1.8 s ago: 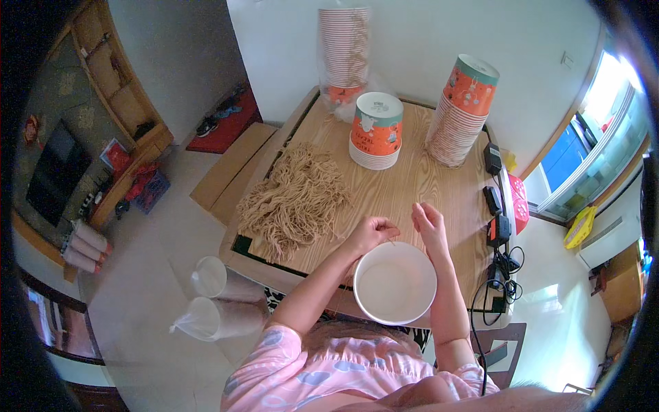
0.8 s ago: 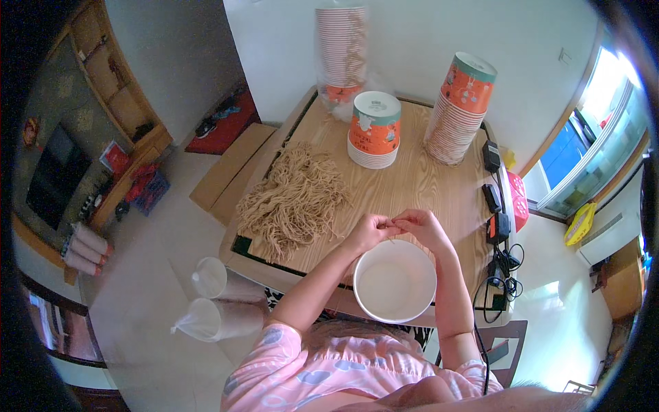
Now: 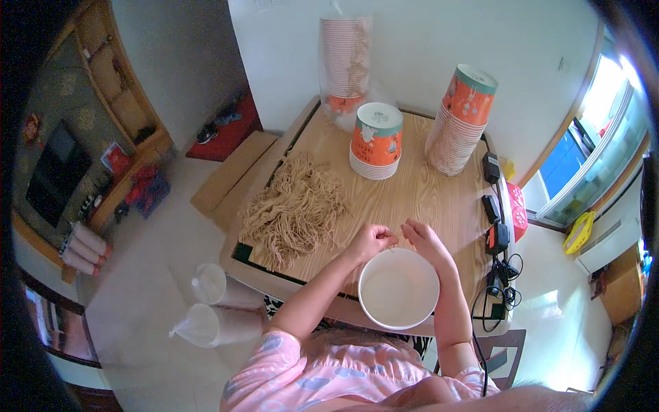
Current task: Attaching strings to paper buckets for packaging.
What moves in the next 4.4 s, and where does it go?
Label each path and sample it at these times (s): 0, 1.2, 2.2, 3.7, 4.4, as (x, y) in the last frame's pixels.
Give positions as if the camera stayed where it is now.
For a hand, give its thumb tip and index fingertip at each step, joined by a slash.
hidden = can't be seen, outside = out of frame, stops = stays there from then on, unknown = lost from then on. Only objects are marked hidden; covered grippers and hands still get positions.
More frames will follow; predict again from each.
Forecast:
right hand: (403, 229)/(407, 237) (398, 236)/(397, 238) (401, 239)/(406, 236) (395, 241)/(393, 242) (394, 240)/(393, 242)

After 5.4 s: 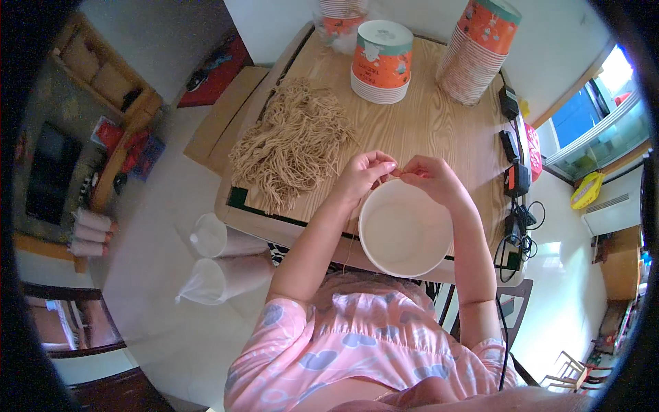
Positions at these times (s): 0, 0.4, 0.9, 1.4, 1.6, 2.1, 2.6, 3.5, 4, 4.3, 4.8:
left hand: (393, 164)/(393, 165) (394, 169)/(396, 169) (397, 172)/(399, 172) (399, 171)/(401, 171) (407, 174)/(406, 172) (397, 176)/(396, 175) (397, 168)/(399, 174) (399, 169)/(401, 169) (399, 162)/(400, 166) stops
right hand: (402, 179)/(405, 177) (405, 178)/(406, 177) (414, 184)/(414, 182) (410, 183)/(413, 182) (410, 180)/(412, 183) (412, 181)/(414, 183) (403, 176)/(410, 176) (406, 175)/(409, 176) (409, 169)/(407, 173) stops

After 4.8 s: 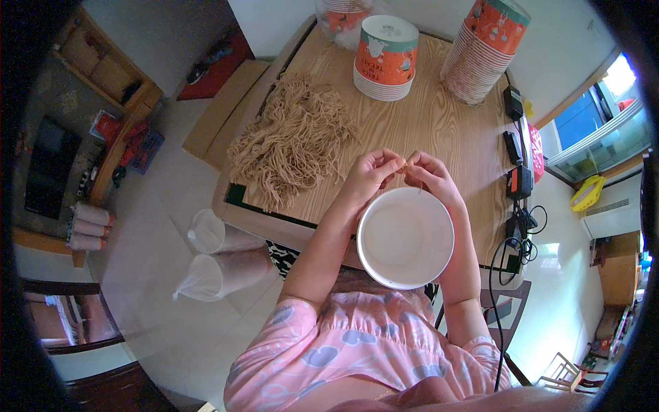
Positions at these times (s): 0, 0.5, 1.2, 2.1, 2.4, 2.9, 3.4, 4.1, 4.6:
tan twine string: (407, 167) (410, 170) (406, 172) (409, 248) (415, 251) (416, 251) (422, 247) (421, 240) (419, 241)
left hand: (400, 162)/(400, 164) (403, 165)/(405, 167) (400, 168)/(397, 168) (403, 250)/(404, 238) (407, 243)/(403, 236) (410, 242)/(407, 237) (422, 232)/(416, 224) (416, 231)/(411, 223) (416, 230)/(412, 224)
right hand: (409, 166)/(407, 172) (408, 170)/(407, 175) (406, 169)/(407, 179) (414, 247)/(416, 238) (417, 253)/(427, 239) (428, 263)/(426, 256) (432, 260)/(429, 253) (422, 259)/(428, 235) (424, 259)/(425, 238)

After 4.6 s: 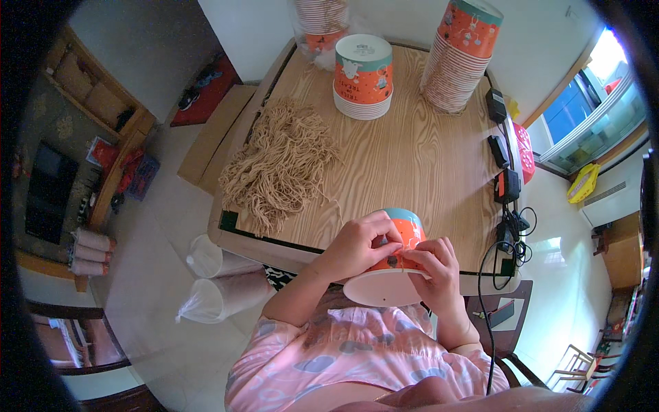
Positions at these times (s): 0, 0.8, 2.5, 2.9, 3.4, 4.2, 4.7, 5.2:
left hand: (398, 247)/(394, 240) (393, 237)/(394, 230) (392, 253)/(393, 246) (395, 250)/(393, 243) (393, 250)/(393, 243) (397, 248)/(393, 240) (395, 262)/(396, 247) (387, 269)/(390, 256)

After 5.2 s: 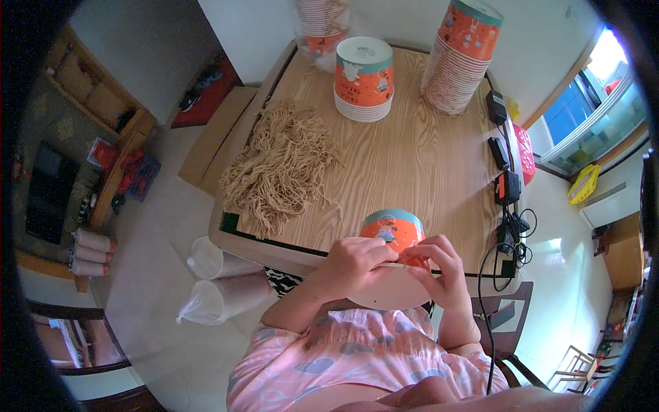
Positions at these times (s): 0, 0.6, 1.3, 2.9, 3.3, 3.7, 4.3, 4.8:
orange and teal paper bucket with white inside: (391, 261) (392, 263) (392, 262) (397, 256) (393, 242) (394, 243) (408, 219) (405, 218)
tan twine string: (401, 262) (402, 263) (401, 262) (405, 234) (395, 228) (402, 228) (420, 204) (428, 235)
left hand: (388, 271)/(391, 258) (388, 271)/(395, 259) (387, 269)/(393, 257) (391, 243)/(386, 238) (367, 234)/(364, 232) (365, 223)/(369, 218) (399, 186)/(398, 182) (416, 239)/(416, 233)
right hand: (410, 270)/(413, 254) (412, 263)/(414, 257) (413, 260)/(416, 253) (425, 237)/(430, 220) (431, 240)/(440, 211) (436, 247)/(454, 210) (439, 238)/(465, 211) (448, 253)/(446, 242)

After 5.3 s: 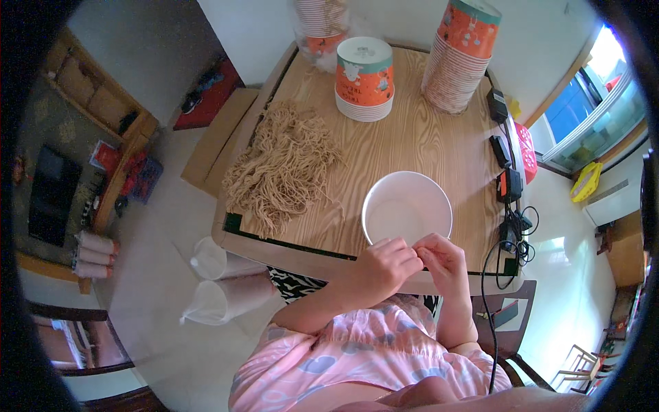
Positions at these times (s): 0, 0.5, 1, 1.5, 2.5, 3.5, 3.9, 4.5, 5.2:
tan twine string: (415, 249) (415, 253) (413, 252) (417, 243) (426, 224) (428, 219) (410, 229) (405, 230) (413, 232)
left hand: (413, 272)/(415, 266) (409, 271)/(414, 265) (407, 254)/(405, 249) (410, 259)/(406, 251) (408, 249)/(402, 245) (407, 239)/(408, 228) (410, 237)/(413, 219) (399, 223)/(384, 230) (407, 232)/(408, 218)
right hand: (418, 251)/(415, 251) (418, 246)/(416, 247) (413, 250)/(410, 254) (408, 247)/(409, 245) (441, 219)/(437, 221) (438, 218)/(440, 217) (408, 233)/(409, 233) stops

